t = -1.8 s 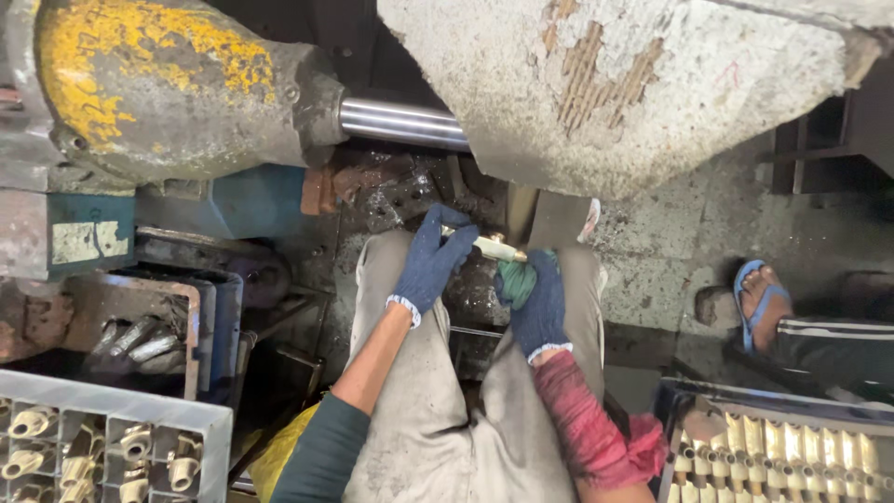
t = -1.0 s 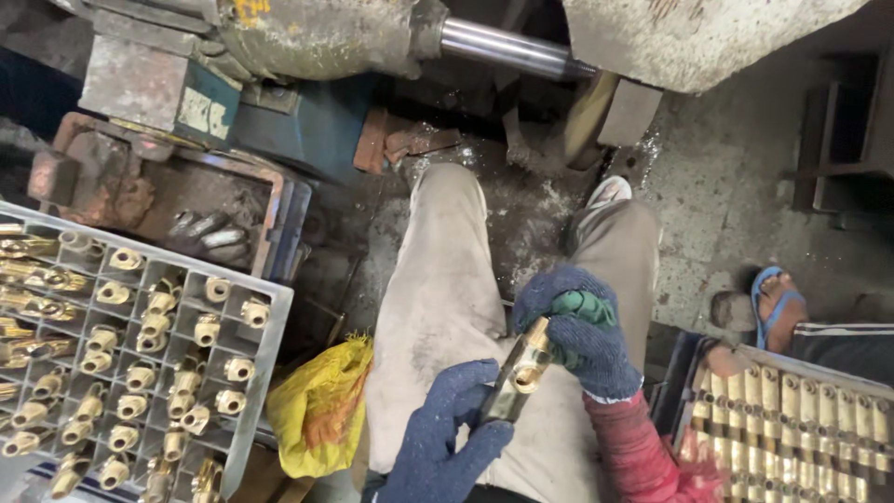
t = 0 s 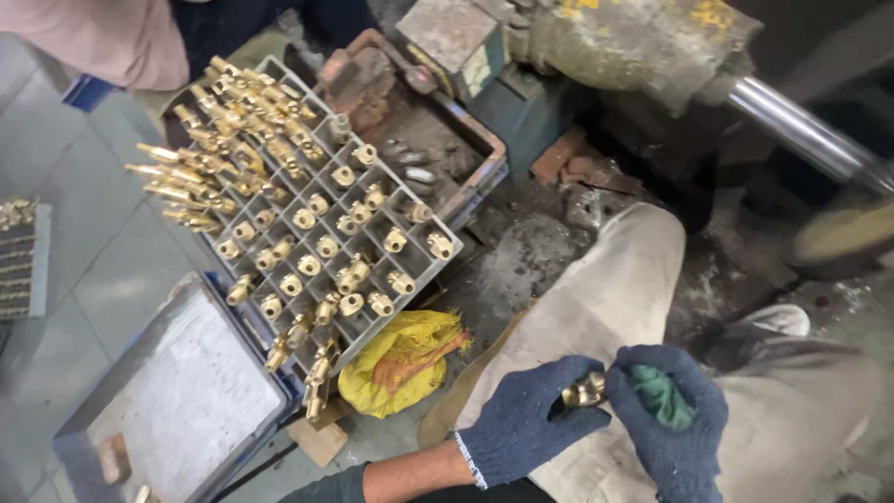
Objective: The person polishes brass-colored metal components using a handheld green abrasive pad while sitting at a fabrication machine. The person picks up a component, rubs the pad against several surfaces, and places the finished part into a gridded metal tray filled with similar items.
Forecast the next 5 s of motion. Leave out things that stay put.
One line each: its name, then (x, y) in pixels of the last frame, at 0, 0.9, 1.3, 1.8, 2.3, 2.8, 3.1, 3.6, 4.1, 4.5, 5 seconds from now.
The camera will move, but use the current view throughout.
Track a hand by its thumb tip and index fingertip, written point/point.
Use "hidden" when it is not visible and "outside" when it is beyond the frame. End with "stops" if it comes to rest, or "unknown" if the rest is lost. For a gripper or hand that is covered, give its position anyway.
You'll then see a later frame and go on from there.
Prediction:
green abrasive cloth pad: (661, 397) (618, 357) (623, 352) (582, 385) outside outside (722, 468) (601, 362) (546, 326) (568, 319) (570, 318)
brass faucet body: (583, 393) (400, 272) (404, 260) (563, 341) (711, 455) (696, 453) (718, 436) (561, 357) (437, 302) (428, 269) (422, 276)
left hand: (606, 421)/(599, 369) (404, 291)/(410, 261) (393, 281)/(403, 253) (500, 396)/(536, 384) (616, 429)/(627, 392) (627, 422)/(643, 384) (624, 450)/(648, 423) (546, 437)/(549, 377) (457, 359)/(434, 314) (440, 304)/(420, 276) (444, 293)/(422, 272)
right hand: (613, 375)/(626, 356) (632, 333)/(610, 318) (644, 324)/(616, 311) (615, 358)/(572, 334) (710, 452)/(712, 406) (646, 446)/(663, 423) (644, 415)/(655, 399) (589, 344)/(560, 322) (560, 293)/(526, 289) (584, 285)/(542, 278) (587, 285)/(544, 278)

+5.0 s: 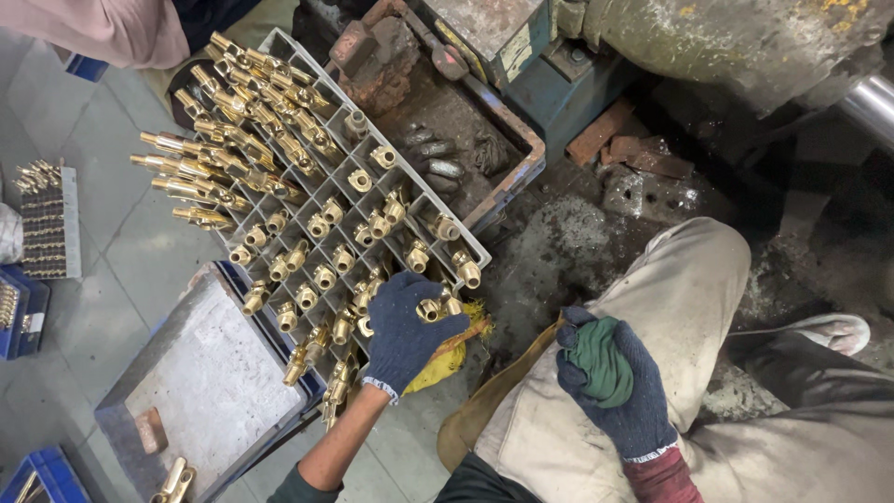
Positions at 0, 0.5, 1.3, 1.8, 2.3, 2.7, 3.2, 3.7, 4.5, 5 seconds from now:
green abrasive cloth pad: (601, 362) (597, 362) (597, 350) (603, 349) (605, 353) (606, 351) (610, 354) (652, 356) (730, 469) (801, 502)
brass faucet body: (439, 307) (433, 308) (436, 295) (436, 289) (438, 288) (440, 285) (447, 278) stops
brass faucet body: hidden hidden hidden hidden hidden hidden (419, 311) (397, 299) (708, 453) (755, 493)
left hand: (462, 323)/(438, 297) (457, 320)/(433, 295) (455, 305)/(435, 282) (453, 297)/(433, 275) (455, 298)/(434, 275) (449, 292)/(433, 271) (432, 314)/(420, 288) (406, 300)/(393, 286) (635, 480)/(660, 434) outside/(715, 472)
right hand: (622, 327)/(573, 313) (618, 326)/(567, 312) (620, 316)/(575, 304) (628, 318)/(579, 304) (628, 319)/(580, 308) (629, 315)/(581, 303) (647, 320)/(593, 302) (691, 325)/(642, 301) (764, 459)/(726, 391) (840, 492)/(771, 418)

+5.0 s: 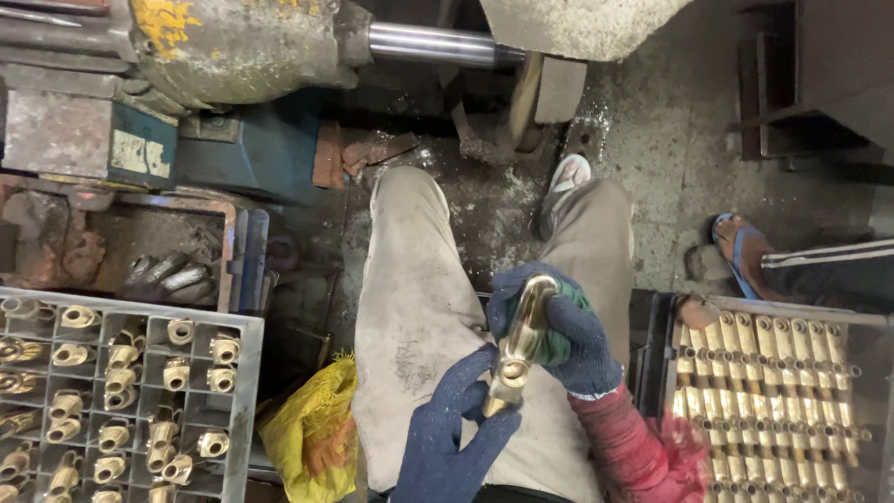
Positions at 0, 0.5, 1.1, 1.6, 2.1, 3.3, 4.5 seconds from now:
green abrasive cloth pad: (556, 324) (557, 311) (576, 311) (535, 315) (529, 323) (555, 333) (595, 288)
brass faucet body: (517, 349) (527, 351) (530, 356) (541, 356) (541, 362) (520, 370) (548, 329)
left hand: (510, 420)/(497, 354) (522, 415)/(541, 372) (533, 423)/(500, 359) (544, 430)/(518, 379) (547, 438)/(519, 382) (523, 433)/(500, 368) (543, 379)/(511, 342)
right hand: (559, 300)/(510, 280) (548, 294)/(514, 273) (572, 295)/(537, 267) (584, 283)/(537, 270) (577, 286)/(534, 270) (556, 325)/(524, 313) (576, 293)/(565, 276)

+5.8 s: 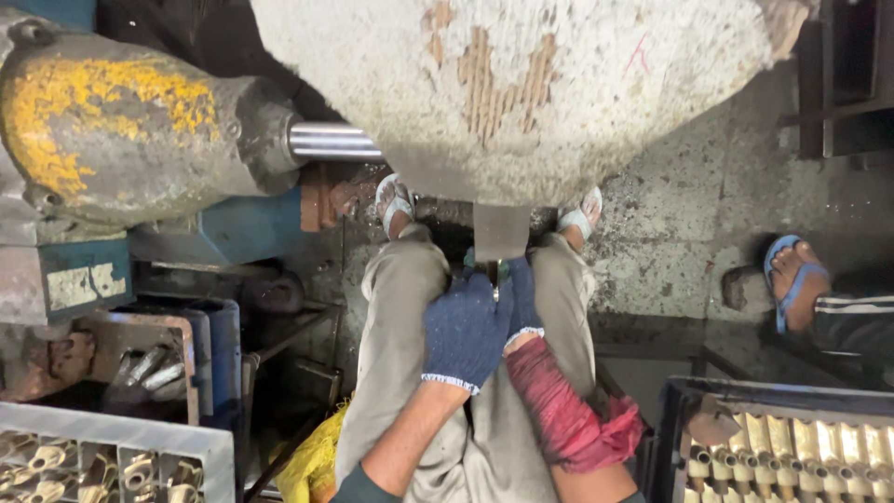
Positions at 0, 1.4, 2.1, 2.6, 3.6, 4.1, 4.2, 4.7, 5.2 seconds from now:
green abrasive cloth pad: (472, 260) (515, 359) outside outside hidden hidden hidden (535, 454) (561, 435)
brass faucet body: (496, 284) (491, 365) outside outside (496, 260) (493, 289) (492, 282) (502, 487) outside
left hand: (505, 285)/(487, 290) (498, 419)/(482, 419) outside outside (486, 275)/(501, 280) (478, 287)/(488, 288) (479, 282)/(489, 282) outside outside
right hand: (497, 281)/(505, 254) (519, 320)/(502, 306) outside/(488, 494) (506, 502)/(480, 473) (520, 243)/(499, 251) (506, 248)/(491, 247) (505, 246)/(491, 247) (535, 411)/(505, 399) (538, 443)/(552, 401)

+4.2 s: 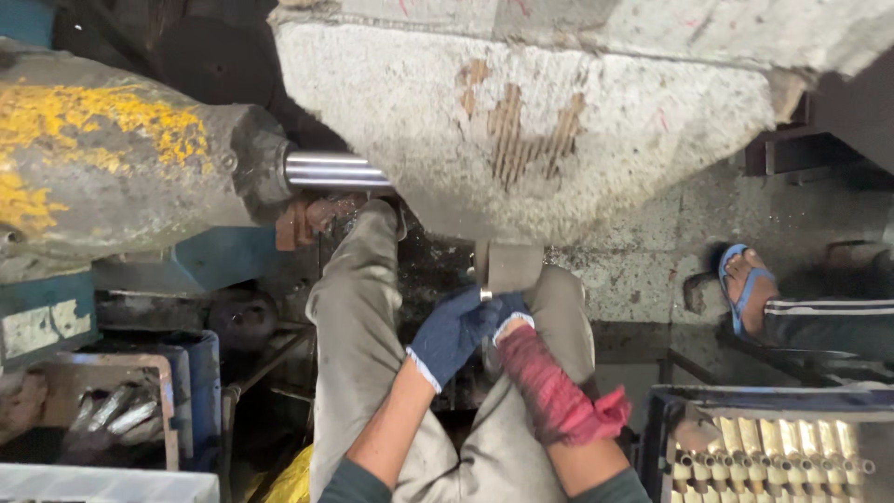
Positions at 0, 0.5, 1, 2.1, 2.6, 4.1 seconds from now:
green abrasive cloth pad: hidden (552, 460) (570, 440) (478, 276) hidden (551, 390)
brass faucet body: (485, 293) (522, 496) outside (499, 294) (494, 313) (506, 436)
left hand: (476, 294)/(486, 294) outside outside (498, 309)/(505, 299) (491, 315)/(500, 304) (497, 487)/(471, 476)
right hand: (494, 258)/(479, 259) (552, 418)/(520, 409) (548, 450)/(559, 408) (518, 260)/(494, 257) (512, 279)/(493, 267) (542, 385)/(525, 369)

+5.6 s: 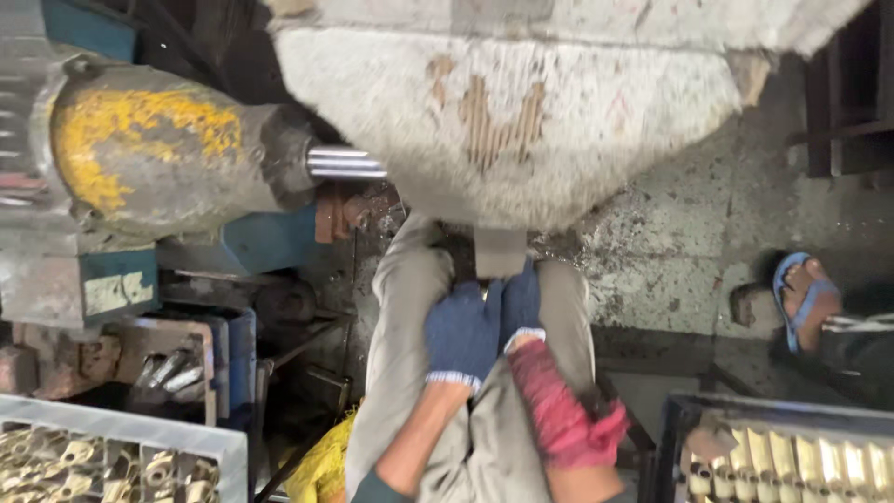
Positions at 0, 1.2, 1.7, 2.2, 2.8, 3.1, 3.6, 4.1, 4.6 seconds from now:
green abrasive cloth pad: hidden (558, 457) (547, 460) (540, 413) (509, 278) (504, 275) (500, 269) (504, 411) (496, 471)
brass faucet body: (485, 292) outside outside (506, 477) (491, 283) (487, 279) (484, 260) (482, 479) outside
left hand: (494, 284)/(475, 300) outside outside outside (492, 304)/(495, 283) (495, 285)/(475, 305) (488, 269)/(481, 266) outside outside
right hand: (492, 278)/(508, 252) (546, 487)/(539, 474) (530, 480)/(522, 462) (553, 426)/(522, 407) (501, 272)/(506, 259) (492, 271)/(496, 249) (488, 272)/(503, 246) (516, 430)/(486, 405) outside/(467, 469)

